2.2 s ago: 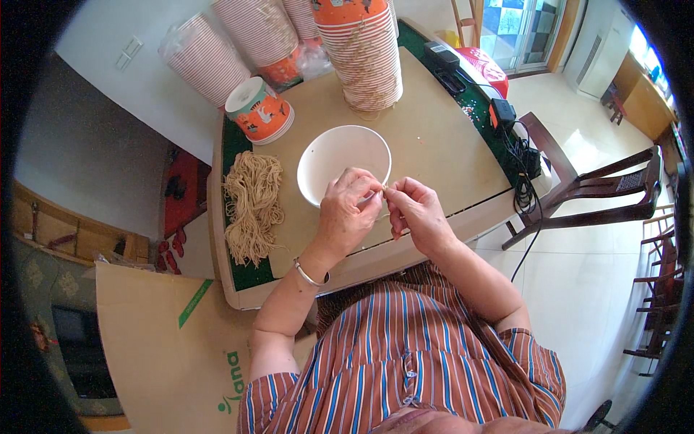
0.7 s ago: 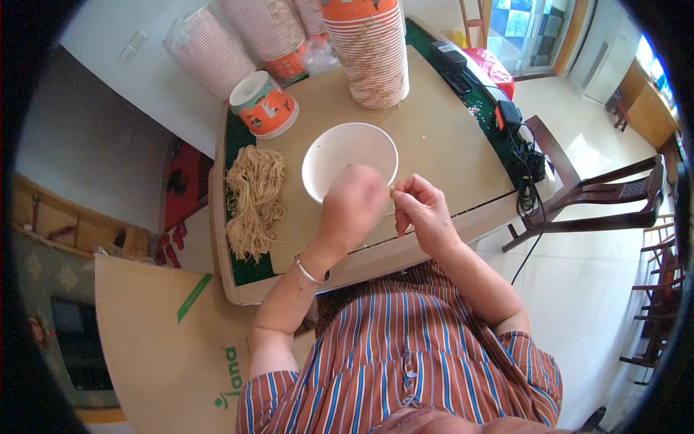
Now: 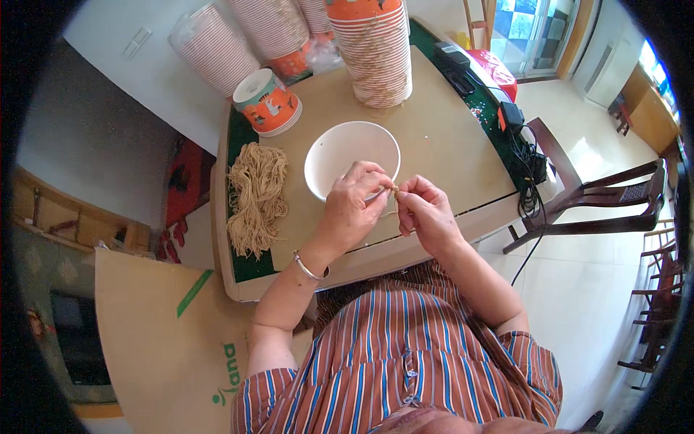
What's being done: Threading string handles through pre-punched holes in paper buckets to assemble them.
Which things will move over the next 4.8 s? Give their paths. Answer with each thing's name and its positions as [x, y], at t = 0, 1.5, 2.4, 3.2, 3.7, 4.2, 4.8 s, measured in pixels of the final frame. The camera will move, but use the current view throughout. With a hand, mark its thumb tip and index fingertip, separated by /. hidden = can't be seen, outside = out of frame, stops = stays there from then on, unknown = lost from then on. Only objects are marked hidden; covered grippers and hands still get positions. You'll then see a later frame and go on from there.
beige string handle: [394, 191] [397, 202] [397, 198] [397, 198] [396, 200] [401, 192] [408, 191]
right hand: [399, 193]/[399, 195] [409, 202]/[410, 206] [402, 201]/[402, 205] [406, 198]/[400, 205] [393, 197]/[393, 191] [411, 197]/[415, 196] [411, 197]/[415, 194]

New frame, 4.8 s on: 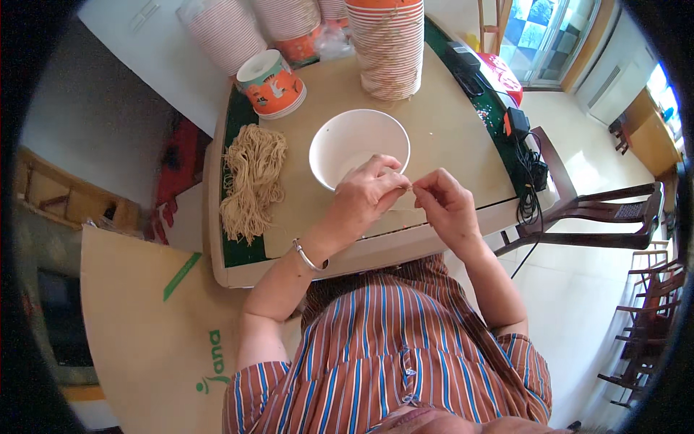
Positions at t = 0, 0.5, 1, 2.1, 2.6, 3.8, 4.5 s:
beige string handle: [412, 187] [410, 184] [410, 185] [409, 183] [410, 181] [414, 170] [417, 162]
right hand: [414, 193]/[419, 190] [423, 188]/[418, 181] [413, 194]/[414, 184] [417, 186]/[419, 182] [419, 187]/[418, 183] [427, 163]/[422, 156] [440, 155]/[433, 146]

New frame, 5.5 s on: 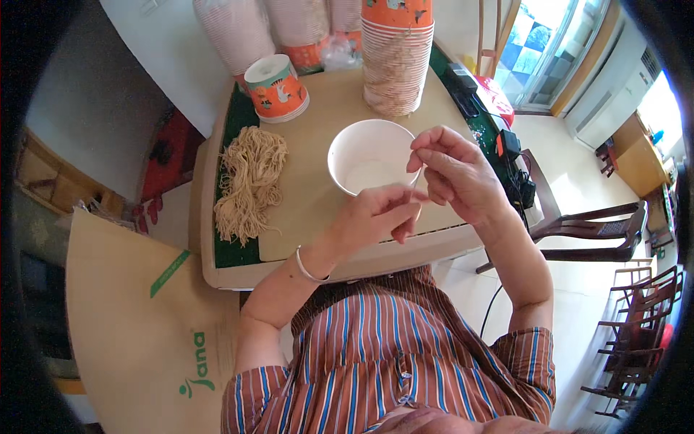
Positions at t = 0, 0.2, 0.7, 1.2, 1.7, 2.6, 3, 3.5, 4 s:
orange paper bucket with white inside: [373, 159] [372, 163] [371, 164] [373, 159] [370, 157] [371, 133] stops
beige string handle: [418, 179] [394, 182] [346, 191] [327, 191] [324, 194] [331, 180] [335, 179] [329, 182] [333, 188]
left hand: [413, 205]/[424, 206] [360, 205]/[371, 205] [316, 187]/[328, 174] [318, 189]/[329, 169] [317, 188]/[322, 173] [326, 192]/[327, 178] [303, 179]/[302, 170] [324, 183]/[327, 181] [306, 177]/[312, 177]
right hand: [424, 149]/[416, 146] [437, 149]/[431, 148] [375, 197]/[378, 185] [332, 200]/[330, 190] [341, 213]/[341, 210] [329, 188]/[335, 173] [337, 185]/[343, 188] [333, 190]/[339, 190] [347, 164]/[348, 152]

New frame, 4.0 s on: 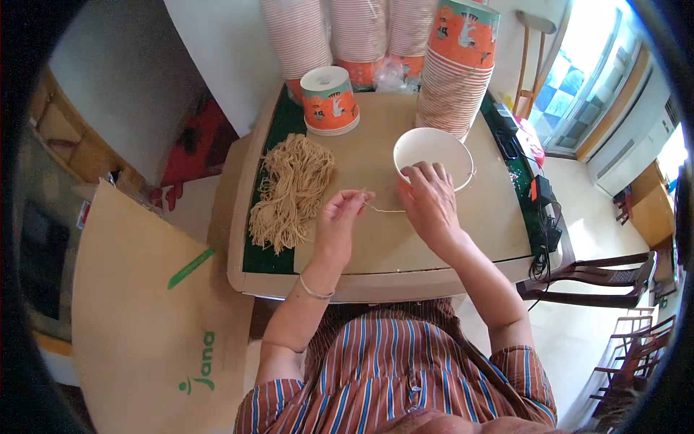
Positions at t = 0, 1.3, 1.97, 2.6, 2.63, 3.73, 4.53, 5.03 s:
orange paper bucket with white inside: [433, 163] [420, 188] [419, 189] [429, 199] [429, 200] [427, 204] [432, 201] [436, 195]
beige string handle: [385, 210] [394, 189] [390, 195] [385, 226] [385, 227] [381, 204] [388, 202] [404, 195]
left hand: [360, 196]/[365, 196] [388, 187]/[386, 190] [386, 195]/[386, 197] [379, 207]/[383, 209] [379, 207]/[384, 209] [379, 198]/[377, 206] [385, 197]/[384, 204] [381, 207]/[380, 197]
right hand: [403, 190]/[406, 179] [425, 227]/[422, 215] [422, 231]/[418, 221] [421, 251]/[407, 237] [421, 252]/[407, 237] [388, 205]/[388, 208] [398, 205]/[403, 206] [417, 183]/[417, 180]

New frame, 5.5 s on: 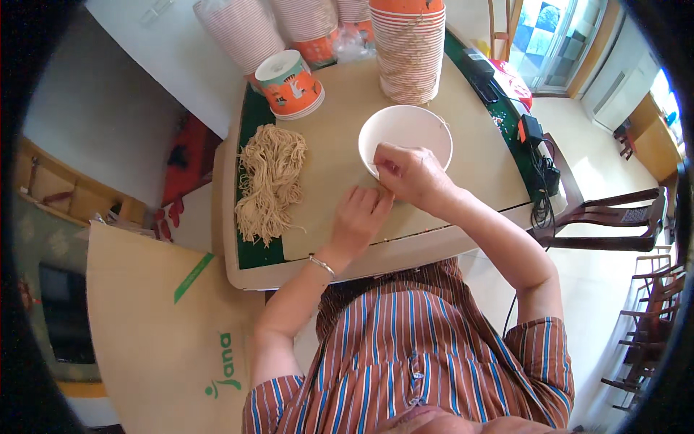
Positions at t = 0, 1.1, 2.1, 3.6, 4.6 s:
beige string handle: [378, 169] [378, 162] [390, 180] [370, 174] [380, 161]
left hand: [380, 208]/[386, 196] [369, 164]/[365, 158] [372, 185]/[372, 183] [361, 172]/[363, 173] [366, 179]/[370, 154]
right hand: [383, 169]/[382, 163] [386, 161]/[384, 162] [394, 163]/[392, 160] [377, 165]/[373, 158] [399, 152]/[399, 150]

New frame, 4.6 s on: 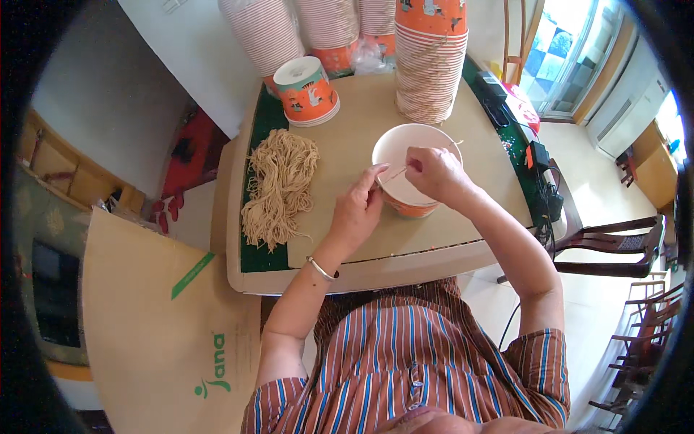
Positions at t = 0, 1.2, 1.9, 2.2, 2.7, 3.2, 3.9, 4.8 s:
beige string handle: [393, 176] [382, 184] [386, 202] [381, 203] [389, 195] [391, 196] [391, 182] [402, 189]
left hand: [377, 192]/[383, 168] [376, 189]/[375, 159] [374, 193]/[369, 169] [368, 193]/[362, 171] [383, 198]/[390, 184] stops
right hand: [412, 169]/[412, 167] [389, 176]/[389, 174] [404, 189]/[397, 186] [393, 211]/[399, 199] [395, 215]/[398, 205] [398, 207]/[402, 201] [398, 184]/[397, 182] [428, 152]/[429, 143]

